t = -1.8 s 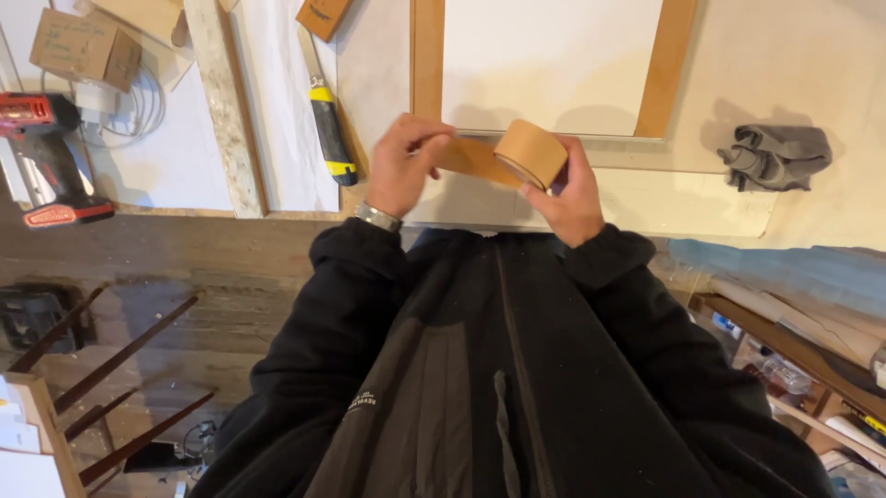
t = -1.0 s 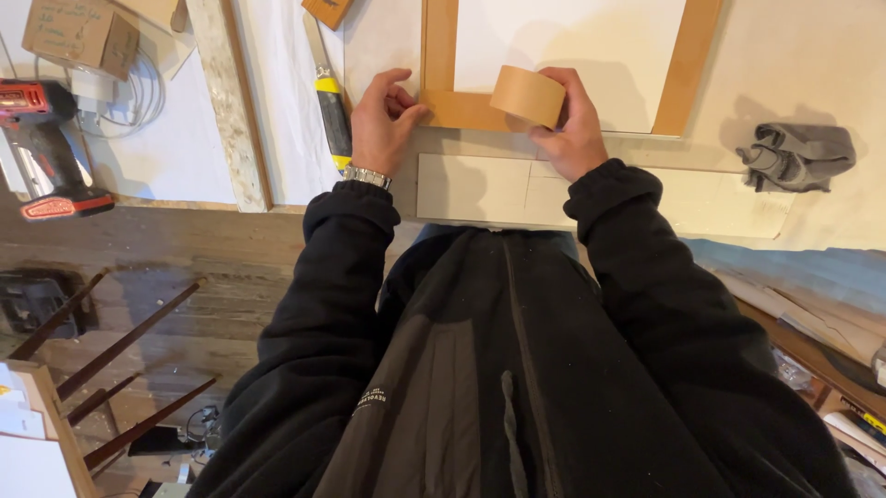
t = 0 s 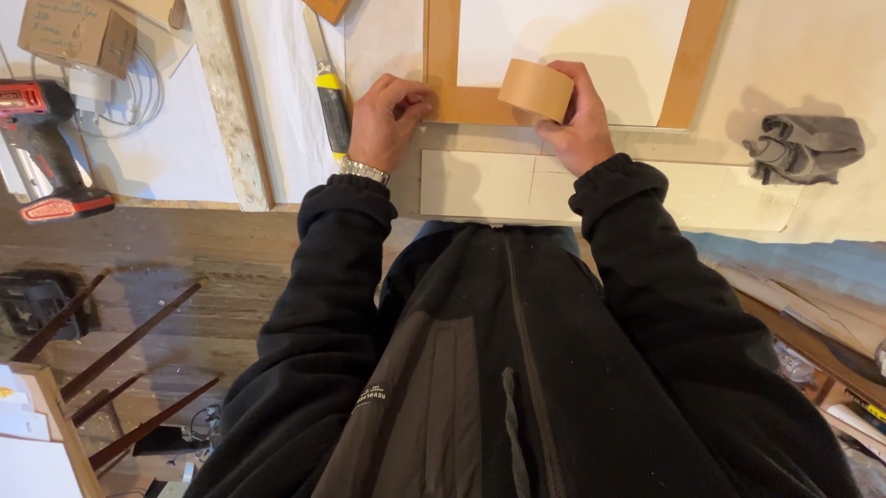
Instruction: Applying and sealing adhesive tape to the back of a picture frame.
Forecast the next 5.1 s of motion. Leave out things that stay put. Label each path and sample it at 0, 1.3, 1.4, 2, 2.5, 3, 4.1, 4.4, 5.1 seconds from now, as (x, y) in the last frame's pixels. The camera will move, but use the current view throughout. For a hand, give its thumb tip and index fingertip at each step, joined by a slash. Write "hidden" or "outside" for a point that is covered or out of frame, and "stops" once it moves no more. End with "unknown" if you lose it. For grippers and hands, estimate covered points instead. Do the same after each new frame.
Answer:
roll of brown paper tape: (537, 90) (761, 98) (772, 95) (815, 89) (795, 87) (790, 83) (875, 109) outside (370, 150)
left hand: (426, 108)/(425, 91) (413, 113)/(415, 91) (410, 112)/(412, 89) (407, 109)/(411, 87) (406, 109)/(411, 87) (408, 110)/(412, 89) (415, 111)/(425, 89) (612, 194)/(643, 132) (392, 220)/(380, 183)
right hand: (540, 124)/(545, 77) (696, 122)/(717, 85) (700, 119)/(720, 86) (715, 118)/(736, 85) (708, 116)/(725, 84) (705, 116)/(724, 82) (740, 113)/(771, 69) (737, 85)/(695, 62) (403, 92)/(385, 133)

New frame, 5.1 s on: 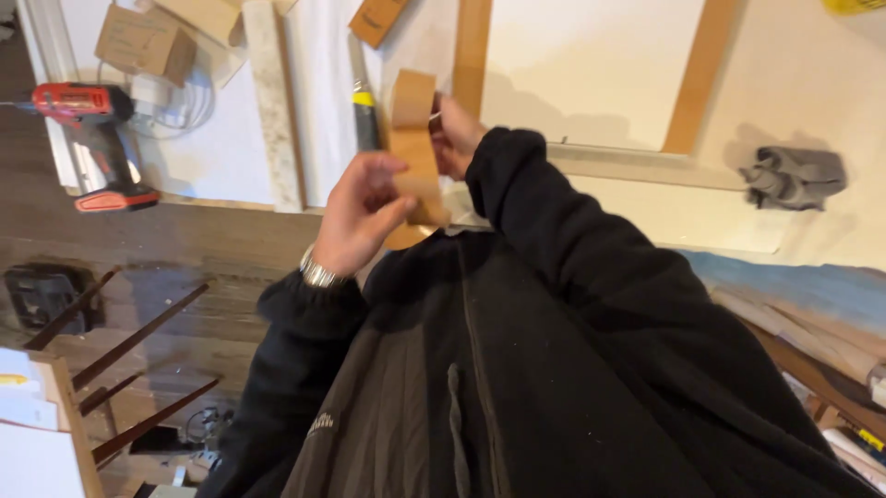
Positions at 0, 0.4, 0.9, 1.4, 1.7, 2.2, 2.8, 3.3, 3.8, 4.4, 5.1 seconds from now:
roll of brown paper tape: (414, 100) (399, 33) stops
yellow and black utility knife: (364, 111) (364, 111) (342, 100) (578, 203) (541, 172) (472, 118) (440, 113) (496, 175) (452, 179) (416, 147) (544, 109)
left hand: (413, 202)/(403, 166) (365, 177)/(359, 147) (353, 175)/(351, 146) (352, 156)/(354, 144) (379, 146)/(379, 145) (397, 118)/(393, 97) (402, 114)/(395, 110) (324, 83)/(323, 72) (339, 104)/(327, 46) (366, 135)/(356, 71) (355, 130)/(341, 87)
right hand: (423, 92)/(405, 130) (397, 141)/(396, 142) (366, 177)/(359, 157) (590, 244)/(582, 196) (503, 180)/(507, 176) (417, 125)/(437, 127) (424, 115)/(439, 107) (487, 190)/(501, 167) (454, 200)/(462, 174) (416, 173)/(423, 137) (534, 136)/(534, 123)

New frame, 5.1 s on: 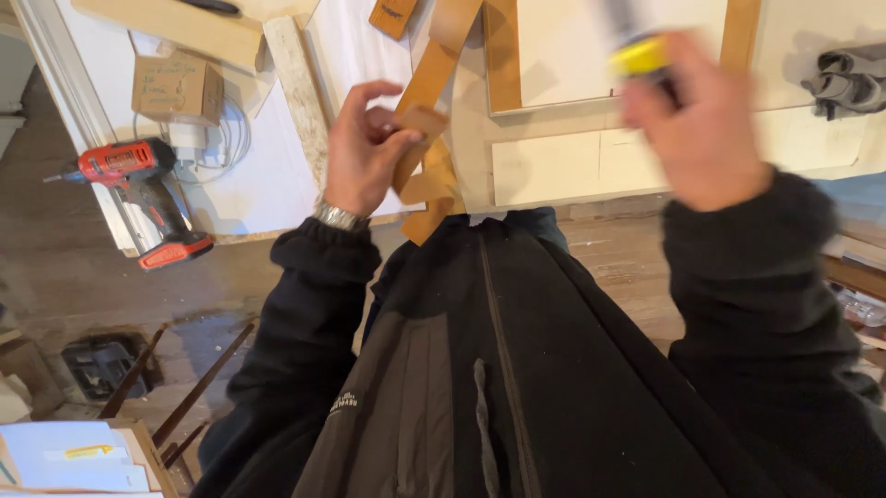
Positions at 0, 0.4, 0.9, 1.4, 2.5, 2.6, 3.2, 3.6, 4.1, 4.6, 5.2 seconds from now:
roll of brown paper tape: (455, 19) (455, 19) (455, 19) (413, 36) outside outside hidden hidden hidden hidden hidden
cut strip of brown tape: (419, 173) (403, 195) (366, 220) (312, 243) (266, 236) (269, 228) (273, 240) (289, 241) (473, 168) (656, 176) (672, 157)
yellow and black utility knife: (641, 58) (812, 47) (799, 16) (778, 18) stops
left hand: (418, 131)/(399, 89) (376, 146)/(363, 131) (344, 186)/(291, 119) (296, 212)/(237, 153) (255, 217)/(212, 165) (260, 213)/(219, 161) (270, 225)/(234, 177) (293, 210)/(263, 165) (472, 183)/(463, 142) (490, 206)/(487, 208) (620, 185)/(657, 138)
right hand: (630, 91)/(626, 78) (803, 50)/(818, 28) (782, 37)/(823, 5) (434, 49)/(437, 19) unknown

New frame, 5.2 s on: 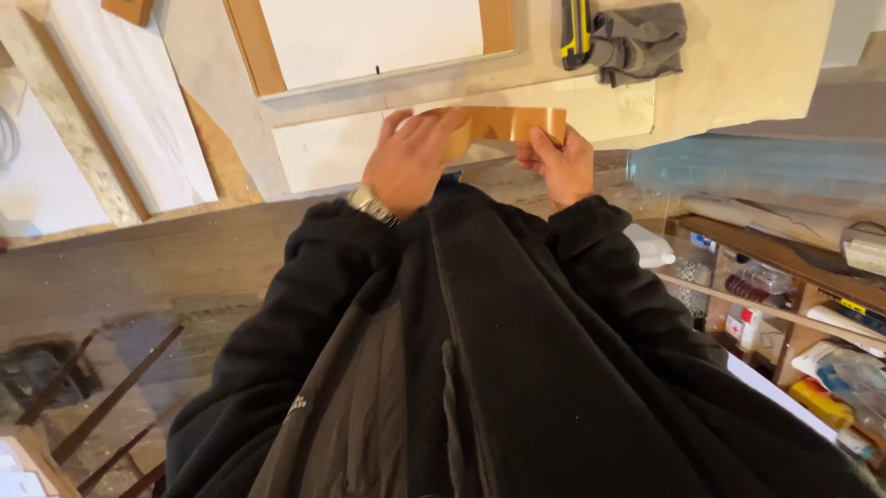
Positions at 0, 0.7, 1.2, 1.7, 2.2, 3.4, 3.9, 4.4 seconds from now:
cut strip of brown tape: (498, 125) (408, 135) (396, 186) (362, 85) (209, 23) (405, 150) (420, 162) (416, 153)
left hand: (444, 157)/(458, 105) (369, 100)/(363, 92) (398, 108)/(379, 107) outside outside (304, 167)/(304, 162) (282, 178)/(282, 173) (279, 168)/(286, 169)
right hand: (538, 128)/(534, 127) (420, 148)/(430, 136) (407, 126)/(402, 117) (411, 135)/(413, 137) (419, 142)/(417, 146) (522, 113)/(521, 108) (548, 138)/(548, 135) (545, 141)/(541, 132)

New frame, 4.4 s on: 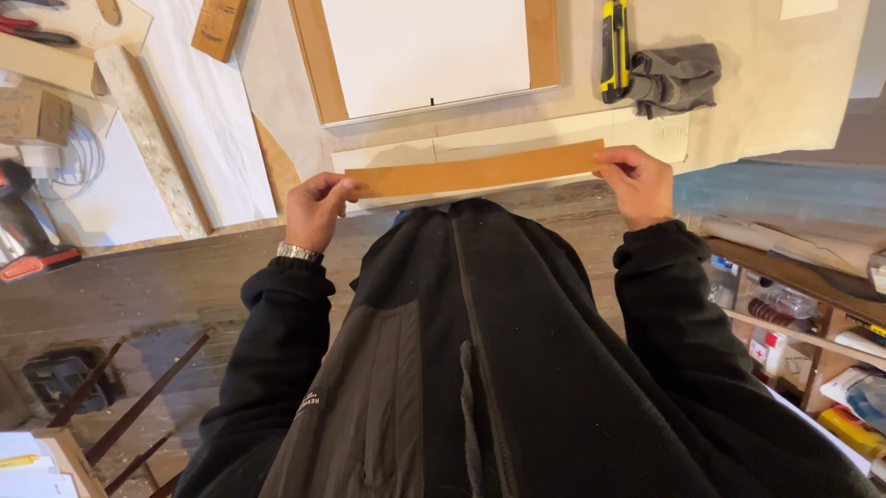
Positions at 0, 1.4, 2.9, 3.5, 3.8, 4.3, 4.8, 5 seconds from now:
cut strip of brown tape: (475, 173) (460, 161) (491, 145) stops
yellow and black utility knife: (615, 44) (615, 44) (615, 44) (615, 44) (615, 44) (615, 44) (583, 10) (538, 56)
black foam brush with wooden handle: hidden hidden hidden hidden hidden outside (778, 67) (742, 67)
left hand: (351, 184)/(356, 185) (352, 152)/(333, 189) (385, 121)/(360, 147) (389, 124)/(365, 151) (397, 124)/(370, 149) (550, 41)/(545, 9) (583, 22)/outside (527, 94)/(513, 7)
right hand: (604, 165)/(601, 156) (637, 58)/(652, 61) unknown

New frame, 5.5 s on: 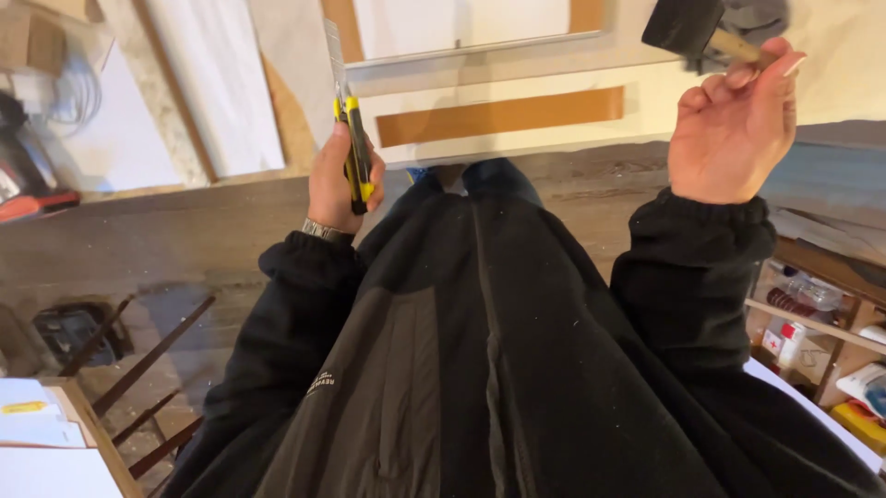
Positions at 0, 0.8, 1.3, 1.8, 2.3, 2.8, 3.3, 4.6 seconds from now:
yellow and black utility knife: (352, 138) (377, 154) (377, 152) (368, 151) (371, 152) (371, 148) stops
black foam brush with wooden handle: (702, 33) (525, 125) (456, 122) (616, 111) (641, 91) (483, 126) (666, 114) (666, 98)
left hand: (336, 131)/(369, 149) (358, 181)/(373, 147) (357, 181)/(372, 145) (352, 179)/(367, 145) (356, 180)/(370, 145) (352, 176)/(369, 142) stops
right hand: (795, 71)/(761, 70) (593, 117)/(580, 118) (490, 112)/(488, 110) (654, 108)/(653, 104) (691, 106)/(694, 106) (511, 111)/(520, 126) (715, 101)/(719, 118) (713, 93)/(720, 108)

